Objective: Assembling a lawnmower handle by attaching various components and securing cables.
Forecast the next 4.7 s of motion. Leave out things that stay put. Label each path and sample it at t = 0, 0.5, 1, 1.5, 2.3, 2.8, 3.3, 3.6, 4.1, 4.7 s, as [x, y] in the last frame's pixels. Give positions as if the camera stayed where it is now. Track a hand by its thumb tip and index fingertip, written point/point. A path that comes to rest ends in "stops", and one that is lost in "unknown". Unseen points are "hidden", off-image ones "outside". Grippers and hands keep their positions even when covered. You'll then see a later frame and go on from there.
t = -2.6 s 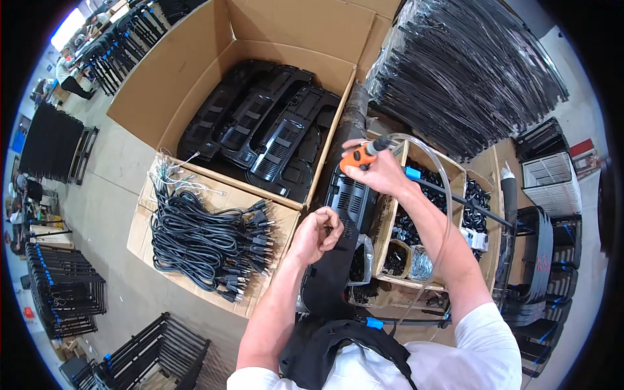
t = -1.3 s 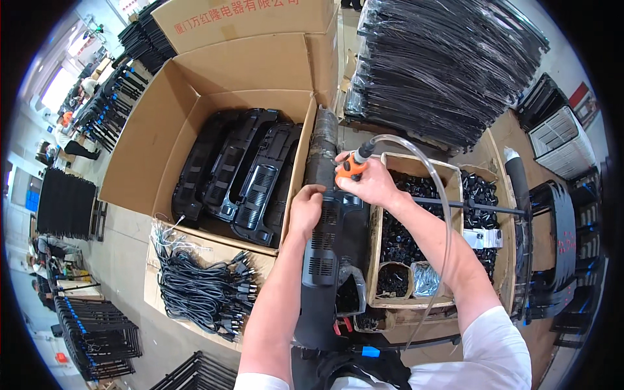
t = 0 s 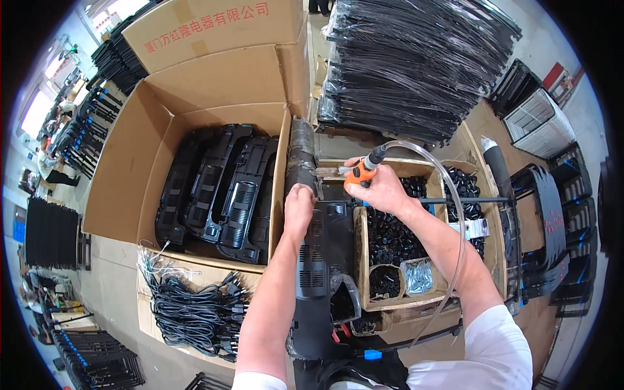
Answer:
orange pneumatic screwdriver: [363, 171] [363, 183] [363, 178] [467, 258] [453, 374] [432, 311] [426, 306] stops
black vented plastic cover panel: [312, 273] [315, 276] [315, 276] [315, 276] [315, 276] [299, 277] [209, 313] [187, 319] [176, 304] [175, 302]
left hand: [309, 190]/[313, 191] [340, 208]/[339, 201] [347, 203]/[339, 202] [351, 232]/[356, 236] [377, 326]/[377, 320] [320, 313]/[285, 292] [249, 349]/[212, 341] [229, 355]/[193, 347] [213, 341]/[180, 331] [214, 338]/[181, 329]
right hand: [350, 187]/[349, 169] [352, 200]/[349, 182] [349, 193]/[349, 175] [442, 262]/[446, 234] [437, 369]/[449, 358] [432, 307]/[431, 304] [422, 306]/[416, 309] [440, 330]/[436, 332] [429, 362]/[428, 366] [360, 353]/[361, 350]

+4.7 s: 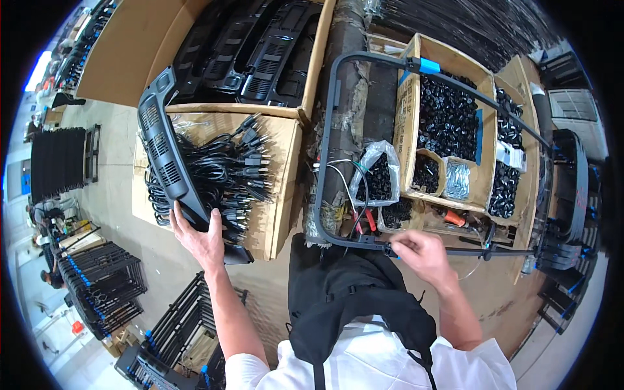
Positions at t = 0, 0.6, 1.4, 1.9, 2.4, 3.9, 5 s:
black vented plastic cover panel: [172, 166] [164, 170] [169, 164] [167, 127] [212, 61] hidden hidden
left hand: [214, 213]/[175, 202] [204, 211]/[168, 202] [213, 212]/[174, 202] [194, 176]/[157, 157] [218, 89]/[189, 73] [293, 161]/[280, 165] [289, 140]/[278, 137]
right hand: [394, 247]/[395, 243] [345, 231]/[343, 221] [321, 187]/[331, 194] [333, 184]/[331, 190] [373, 221]/[369, 217] [407, 227]/[409, 229] [385, 226]/[391, 212]

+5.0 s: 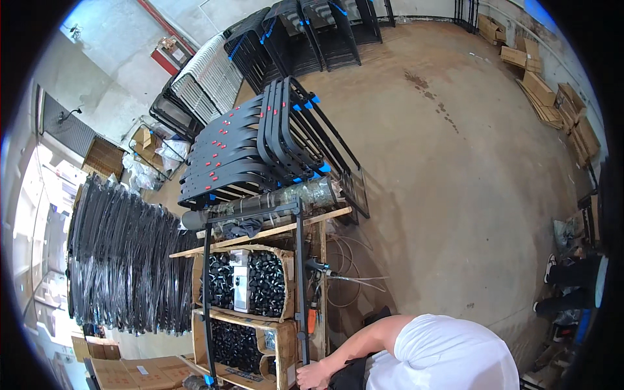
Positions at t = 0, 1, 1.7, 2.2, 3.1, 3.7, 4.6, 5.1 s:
orange pneumatic screwdriver: [312, 321] [312, 321] [312, 321] [312, 321] [310, 323] [333, 331] outside outside
black tubular mower handle with blue clips and cord: [206, 297] [209, 329] [214, 329] [215, 330] [214, 336] [209, 349] stops
right hand: [318, 389]/[306, 388] outside [326, 290]/[324, 286] [332, 292]/[332, 290] [323, 309]/[309, 302] [350, 317]/[342, 313] outside outside

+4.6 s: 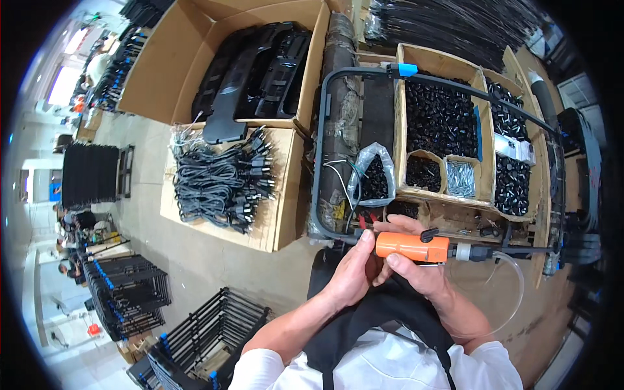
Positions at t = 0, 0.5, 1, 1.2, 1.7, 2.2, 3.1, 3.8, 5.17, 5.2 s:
orange pneumatic screwdriver: [413, 248] [358, 181] [408, 166] [413, 183] [411, 203] [388, 213] [381, 208] [235, 206] [225, 228] [236, 222]
black tubular mower handle with blue clips and cord: [453, 86] [453, 86] [409, 74] [385, 76] [368, 81] [382, 81] [385, 84] [457, 93] [462, 96] [463, 95]
left hand: [364, 231]/[394, 239] [352, 230]/[360, 252] [319, 222]/[308, 195] [317, 235]/[308, 204] [320, 245]/[305, 208] [324, 242]/[308, 208] [327, 246]/[307, 211] [337, 244]/[317, 209] stops
right hand: [388, 264]/[393, 218] [378, 227]/[394, 208] [401, 199]/[401, 189] [398, 204]/[394, 195] [394, 215]/[391, 208] [373, 216]/[371, 212] [361, 233]/[372, 219] [312, 247]/[315, 222] [313, 240]/[312, 219] [315, 236]/[313, 216]

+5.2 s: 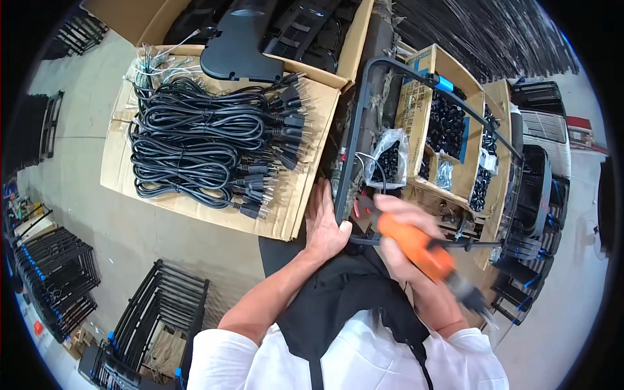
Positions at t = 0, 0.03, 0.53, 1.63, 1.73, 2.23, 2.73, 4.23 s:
orange pneumatic screwdriver: [417, 248] [396, 231] [401, 227] [447, 266] [445, 266] [439, 261] [435, 237] [433, 222]
black tubular mower handle with blue clips and cord: [468, 109] [469, 109] [465, 106] [464, 109] [462, 107] [459, 108] [453, 122] [450, 119]
left hand: [344, 221]/[323, 182] [344, 220]/[322, 181] [341, 221]/[320, 183] [329, 189]/[323, 180] [330, 188]/[324, 178] [332, 192]/[323, 186] [329, 229]/[315, 222] [326, 141]/[316, 134]
right hand: [375, 230]/[385, 208] [368, 224]/[375, 202] [373, 228]/[381, 207] [430, 262]/[441, 247] [427, 262]/[438, 246] [421, 258]/[432, 242] [419, 238]/[424, 222] [423, 224]/[423, 212]

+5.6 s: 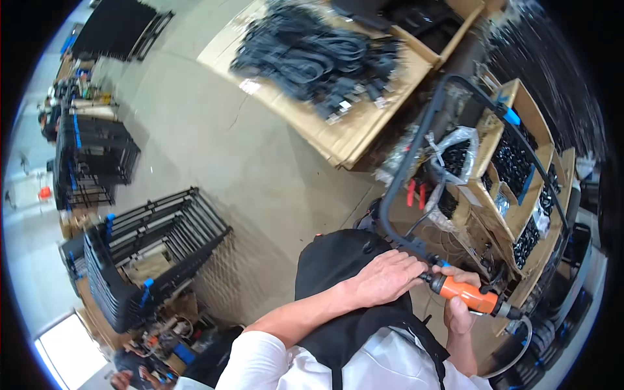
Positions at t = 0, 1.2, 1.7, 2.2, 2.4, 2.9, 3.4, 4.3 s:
orange pneumatic screwdriver: [469, 295] [365, 250] [361, 255] [358, 312] [376, 330] [446, 329] [458, 296] [461, 230]
small dark screw: hidden [321, 174] [323, 201] [328, 252] [358, 256] hidden hidden hidden
left hand: [415, 286]/[421, 270] [321, 180]/[318, 180] [319, 187]/[316, 187] [322, 255]/[321, 253] [366, 262]/[364, 255] [457, 202]/[458, 188] [438, 297]/[438, 293] [366, 233]/[363, 229]
right hand: [452, 301]/[456, 279] [357, 255]/[363, 246] [351, 258]/[353, 248] [343, 311]/[349, 303] [360, 328]/[370, 320] [438, 329]/[451, 322] [461, 293]/[462, 289] [450, 258]/[444, 262]

